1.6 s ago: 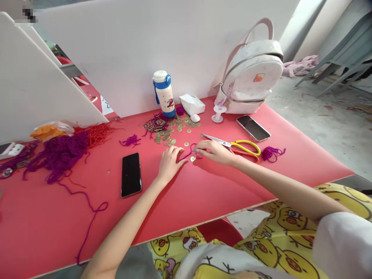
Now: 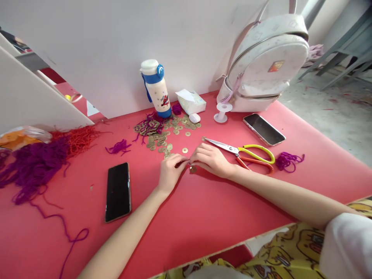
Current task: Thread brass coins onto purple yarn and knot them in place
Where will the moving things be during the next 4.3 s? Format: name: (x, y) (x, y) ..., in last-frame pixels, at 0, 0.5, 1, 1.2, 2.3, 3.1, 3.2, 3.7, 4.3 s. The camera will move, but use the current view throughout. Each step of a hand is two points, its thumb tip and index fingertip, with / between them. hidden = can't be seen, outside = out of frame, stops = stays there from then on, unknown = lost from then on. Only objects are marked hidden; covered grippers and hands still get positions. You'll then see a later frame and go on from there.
purple yarn strand with threaded brass coins: (189, 162) (190, 164) (205, 166) (206, 169) (191, 163) (193, 160) (191, 160) (193, 165) (193, 165)
left hand: (190, 160)/(190, 164) (189, 161)/(190, 164) (200, 177)/(202, 177) (202, 178)/(205, 181) (188, 161)/(191, 161) (188, 160)/(191, 158) (188, 160)/(191, 159) (191, 162)/(194, 164) (190, 162)/(193, 165)
right hand: (192, 163)/(190, 164) (192, 161)/(193, 165) (201, 144)/(210, 154) (209, 130)/(210, 142) (192, 164)/(192, 169) (197, 154)/(197, 160) (194, 155)/(193, 156) (191, 161)/(195, 160) (192, 163)/(194, 162)

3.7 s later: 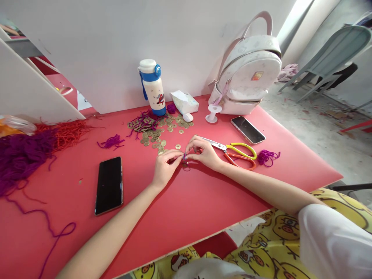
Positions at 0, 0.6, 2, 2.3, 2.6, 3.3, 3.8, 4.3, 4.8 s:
left hand: (183, 156)/(186, 158) (183, 156)/(185, 158) (181, 155)/(183, 155) (181, 156)/(183, 154) (178, 152)/(179, 149) (181, 152)/(180, 150) (184, 153)/(182, 150) (182, 157)/(184, 151) (179, 149)/(179, 148)
right hand: (184, 155)/(187, 154) (184, 157)/(186, 156) (189, 146)/(195, 157) (206, 122)/(205, 136) (191, 142)/(191, 138) (180, 161)/(180, 159) (180, 160)/(180, 163) (196, 140)/(185, 141) (192, 140)/(190, 143)

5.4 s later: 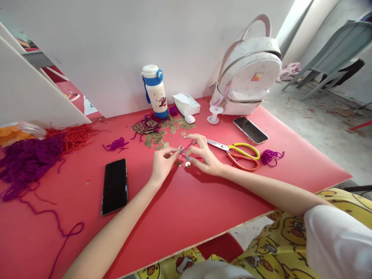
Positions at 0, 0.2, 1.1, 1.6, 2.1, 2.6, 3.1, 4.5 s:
purple yarn strand with threaded brass coins: (183, 155) (188, 157) (192, 159) (185, 158) (180, 157) (187, 158) (187, 156) (184, 157)
left hand: (182, 150)/(182, 152) (187, 158)/(189, 160) (189, 158)/(189, 159) (183, 149)/(183, 149) (181, 148)/(181, 148) (184, 155)/(187, 154) (184, 154)/(186, 154) (182, 154)/(184, 154)
right hand: (188, 157)/(186, 158) (190, 151)/(188, 153) (192, 148)/(193, 154) (202, 131)/(202, 132) (181, 165)/(177, 158) (190, 148)/(192, 154) (189, 149)/(189, 152) (197, 139)/(200, 132)

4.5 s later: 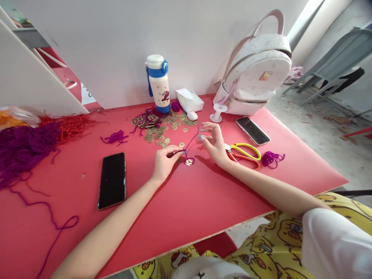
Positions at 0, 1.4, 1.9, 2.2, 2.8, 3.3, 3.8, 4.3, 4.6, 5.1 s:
purple yarn strand with threaded brass coins: (185, 153) (188, 153) (187, 156) (187, 157) (185, 154) (177, 149) (179, 151) (178, 151) (177, 150) (185, 153)
left hand: (184, 151)/(185, 151) (186, 156)/(182, 152) (187, 158)/(185, 154) (186, 158)/(182, 154) (185, 156)/(187, 150) (176, 144)/(179, 151) (179, 144)/(178, 155) (178, 144)/(177, 154) (177, 145)/(177, 153) (185, 153)/(184, 158)
right hand: (201, 136)/(203, 129) (201, 135)/(198, 139) (209, 130)/(208, 128) (223, 121)/(223, 121) (218, 111)/(215, 111) (185, 145)/(180, 143) (182, 147)/(182, 147) (180, 152)/(181, 148) (180, 154)/(180, 154) (184, 146)/(185, 150)

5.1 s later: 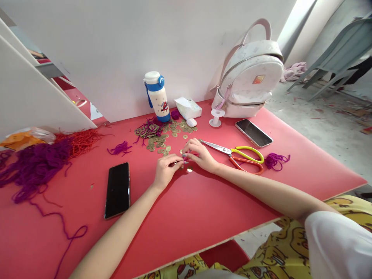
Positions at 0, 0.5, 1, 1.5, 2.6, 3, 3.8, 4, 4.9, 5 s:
purple yarn strand with threaded brass coins: (185, 160) (180, 159) (185, 160) (187, 162) (177, 158) (177, 159) (183, 159) stops
left hand: (185, 160)/(185, 165) (180, 156)/(180, 158) (182, 159)/(183, 161) (187, 163)/(188, 165) (176, 154)/(177, 154) (174, 153)/(175, 153) (180, 156)/(182, 155) stops
right hand: (184, 153)/(185, 157) (181, 158)/(183, 162) (186, 149)/(193, 157) (198, 133)/(191, 138) (176, 161)/(178, 163) (180, 163)/(182, 168) (187, 146)/(188, 153) (186, 147)/(186, 152) stops

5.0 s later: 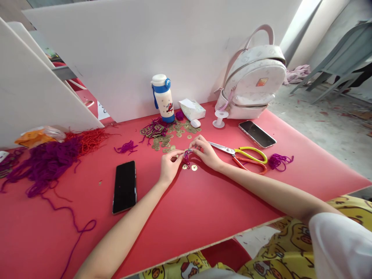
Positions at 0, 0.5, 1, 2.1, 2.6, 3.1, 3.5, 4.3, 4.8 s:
right hand: (191, 148)/(190, 150) (190, 154)/(194, 163) (198, 142)/(199, 145) (193, 144)/(188, 153) (198, 139)/(190, 140) (184, 158)/(184, 148) (187, 153)/(188, 153) (189, 153)/(187, 158) (192, 147)/(195, 157)

